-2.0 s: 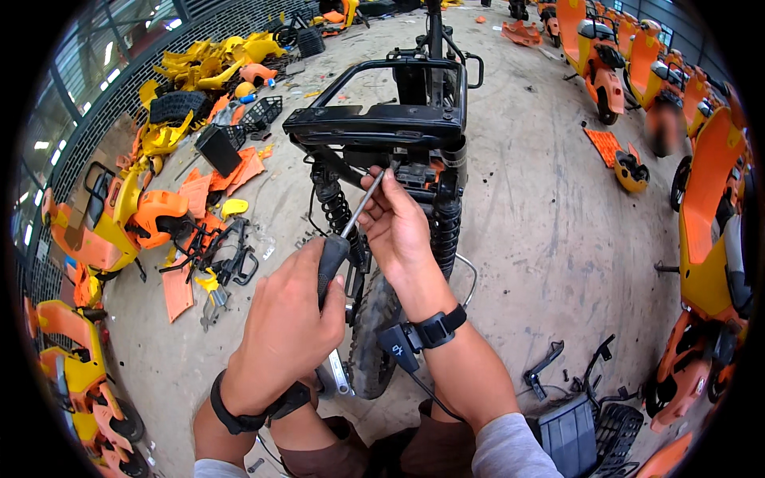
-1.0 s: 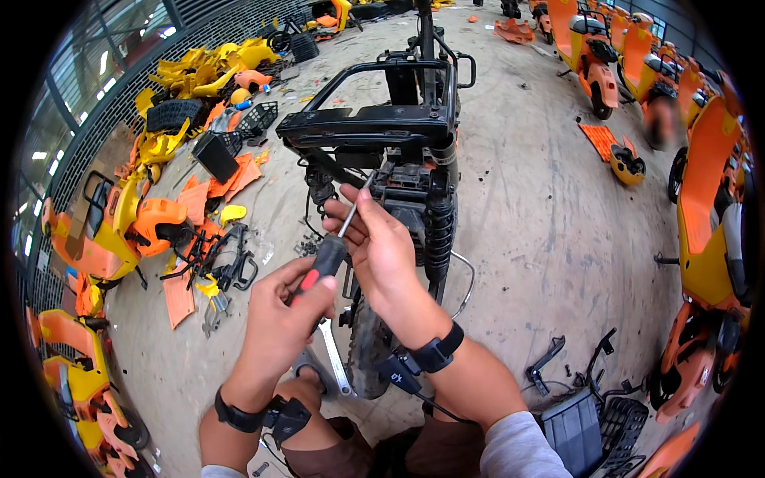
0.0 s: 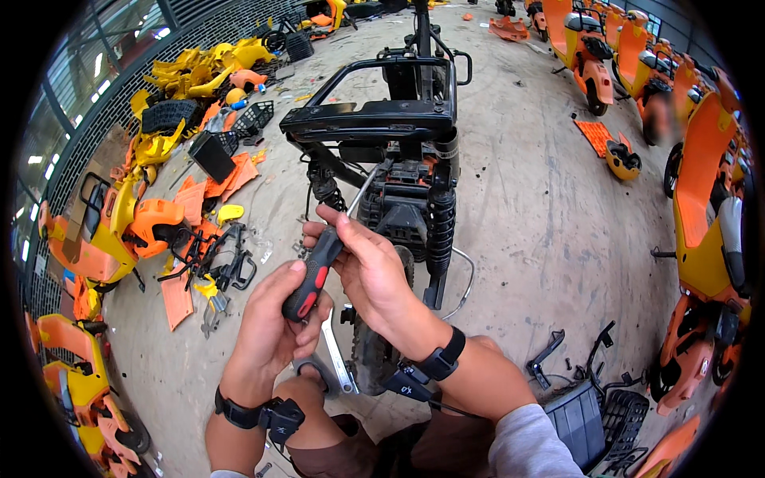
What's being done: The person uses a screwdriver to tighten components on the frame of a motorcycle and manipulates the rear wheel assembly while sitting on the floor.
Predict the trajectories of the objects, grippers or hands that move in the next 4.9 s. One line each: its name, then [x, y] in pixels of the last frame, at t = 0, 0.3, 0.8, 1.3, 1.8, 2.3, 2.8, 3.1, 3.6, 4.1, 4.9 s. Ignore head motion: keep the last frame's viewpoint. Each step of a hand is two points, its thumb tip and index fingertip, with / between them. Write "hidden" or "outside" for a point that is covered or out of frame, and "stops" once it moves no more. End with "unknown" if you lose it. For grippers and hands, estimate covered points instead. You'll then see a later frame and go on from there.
left hand: [299, 262]/[312, 271] [315, 268]/[295, 248] [325, 283]/[302, 255] [333, 289]/[310, 239] [338, 293]/[313, 234] [338, 287]/[309, 227] [328, 281]/[298, 226] [342, 288]/[316, 222] [334, 288]/[314, 225] [337, 279]/[326, 207] [337, 282]/[292, 209]
right hand: [345, 215]/[319, 211] [329, 232]/[324, 214] [341, 239]/[333, 215] [348, 240]/[339, 216] [349, 237]/[334, 217] [351, 233]/[340, 211] [352, 235]/[337, 215] [347, 236]/[332, 218] [343, 235]/[330, 218] [345, 233]/[325, 217] [346, 226]/[326, 205]

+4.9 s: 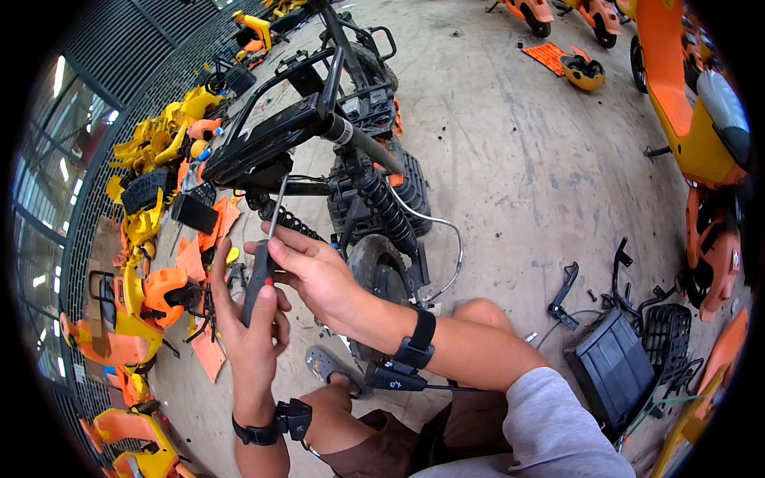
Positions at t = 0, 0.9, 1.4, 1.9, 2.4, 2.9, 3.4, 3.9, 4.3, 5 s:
black and red screwdriver: [265, 251] [273, 255] [273, 250] [266, 250] [265, 250] [259, 253] [244, 343] [272, 428] [272, 434] [292, 423]
left hand: [276, 295]/[226, 246] [285, 295]/[257, 251] [284, 296]/[249, 246] [277, 303]/[247, 239] [282, 302]/[246, 233] [254, 260]/[251, 229] [244, 371]/[222, 332] [267, 438]/[278, 422] [269, 444]/[275, 432] [285, 436]/[302, 421]
right hand: [273, 242]/[260, 229] [274, 242]/[260, 240] [275, 238]/[263, 240] [272, 241]/[259, 234] [277, 235]/[260, 240] [295, 244]/[277, 254] [280, 257]/[267, 268] [494, 242]/[490, 246] [507, 308]/[512, 310] [495, 283]/[493, 279]

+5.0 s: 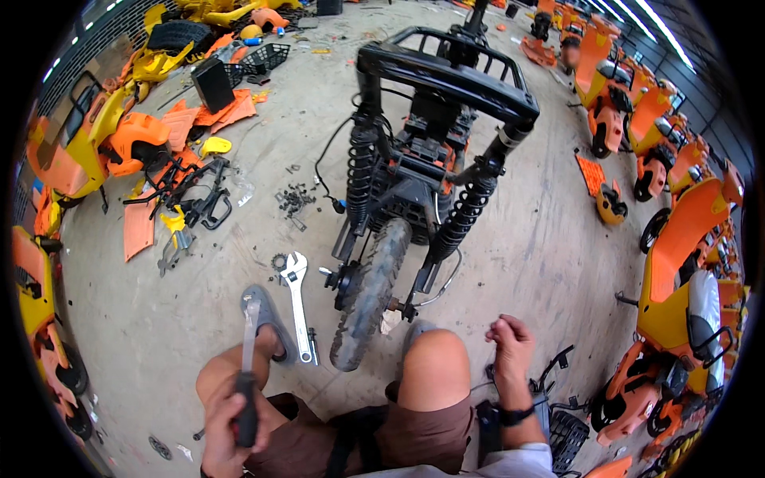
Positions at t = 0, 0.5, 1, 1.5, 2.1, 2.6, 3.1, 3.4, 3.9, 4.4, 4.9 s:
black and red screwdriver: [246, 376] [315, 332] [319, 342] [318, 346] [315, 350] [325, 303] [354, 203] [362, 193] [360, 192] [356, 181] [352, 181]
small screw: hidden [370, 245] [374, 253] [375, 259] [375, 265] [371, 205] [406, 125] [412, 121] [409, 119] [411, 122] hidden
left hand: [235, 392]/[256, 377] [301, 351]/[317, 326] [302, 360]/[321, 337] [304, 363]/[325, 340] [302, 366]/[323, 346] [318, 320]/[332, 297] [355, 223]/[346, 206] [360, 213]/[355, 200] [366, 211]/[350, 185] [355, 198]/[343, 166] [350, 197]/[336, 170]
right hand: [496, 325]/[494, 320] [385, 244]/[372, 234] [384, 251]/[372, 247] [382, 256]/[373, 250] [377, 262]/[370, 252] [381, 204]/[361, 204] [410, 129]/[396, 125] [417, 124]/[403, 122] [416, 126]/[404, 121] [415, 127]/[402, 120] [402, 135]/[377, 131]

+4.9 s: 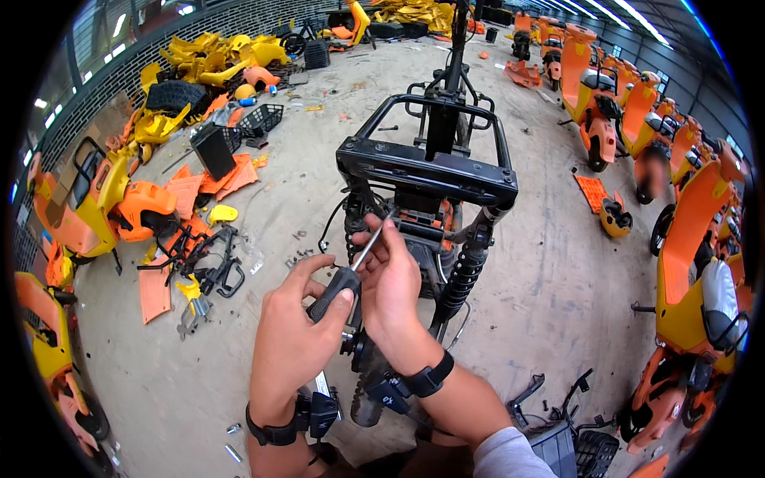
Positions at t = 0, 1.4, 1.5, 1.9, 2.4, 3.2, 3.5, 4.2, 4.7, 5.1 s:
left hand: [346, 298]/[332, 271] [351, 312]/[335, 271] [342, 313]/[330, 268] [352, 329]/[342, 279] [351, 327]/[331, 274] [356, 329]/[325, 266] [357, 327]/[326, 261] [344, 325]/[314, 265] [343, 314]/[301, 258] [351, 324]/[323, 256]
right hand: [390, 224]/[367, 220] [384, 240]/[368, 233] [385, 239]/[369, 232] [382, 245]/[368, 236] [382, 247]/[368, 234] [382, 239]/[365, 227] [382, 239]/[363, 226] [382, 241]/[363, 226] [379, 239]/[359, 225] [374, 245]/[342, 235]

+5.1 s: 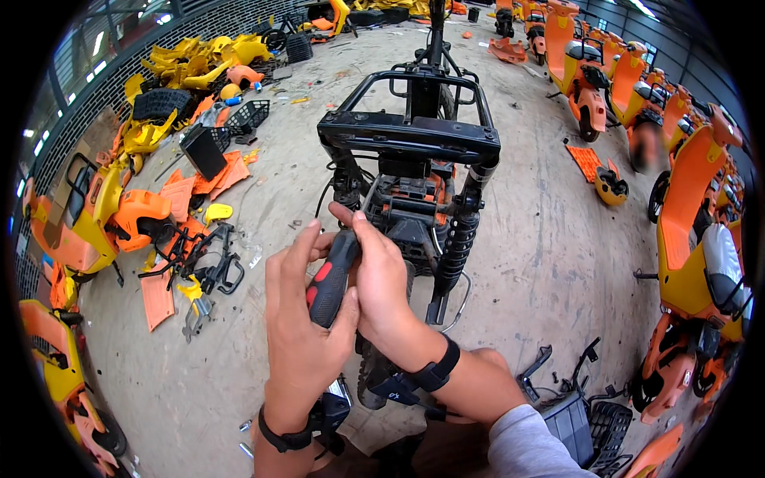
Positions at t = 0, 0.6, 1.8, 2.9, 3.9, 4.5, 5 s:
left hand: [344, 293]/[310, 225] [335, 293]/[303, 223] [330, 281]/[298, 228] [337, 276]/[320, 227] [348, 284]/[327, 226] [343, 273]/[322, 218] [342, 258]/[332, 225]
right hand: [363, 213]/[331, 209] [365, 221]/[333, 214] [359, 220]/[335, 212] [370, 227]/[335, 219] [365, 223]/[336, 218] [413, 221]/[385, 213] [542, 299]/[534, 298]

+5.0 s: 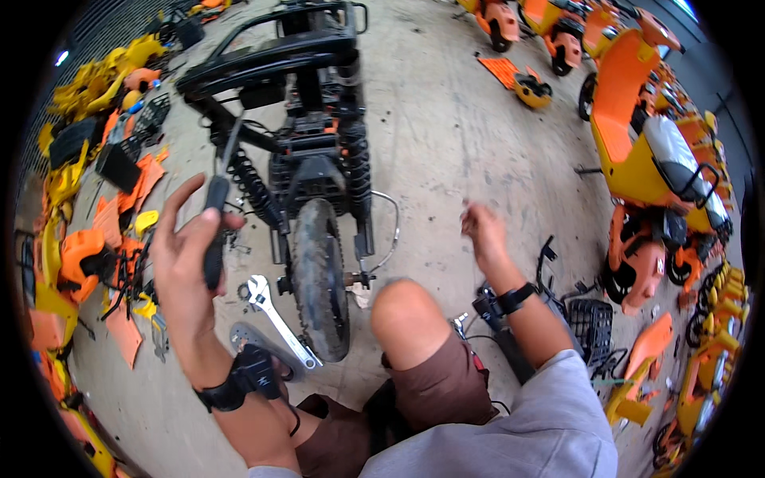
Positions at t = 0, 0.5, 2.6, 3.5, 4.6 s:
black and red screwdriver: [218, 194] [208, 200] [148, 263] [132, 247] [179, 250]
small screw: hidden hidden [217, 123] hidden [236, 130]
left hand: [205, 209]/[199, 181] [202, 208]/[189, 182] [144, 312]/[143, 259] unknown
right hand: [468, 204]/[460, 205] [437, 292]/[441, 295] [222, 115]/[211, 107] [192, 142]/[178, 140] [241, 126]/[228, 120]

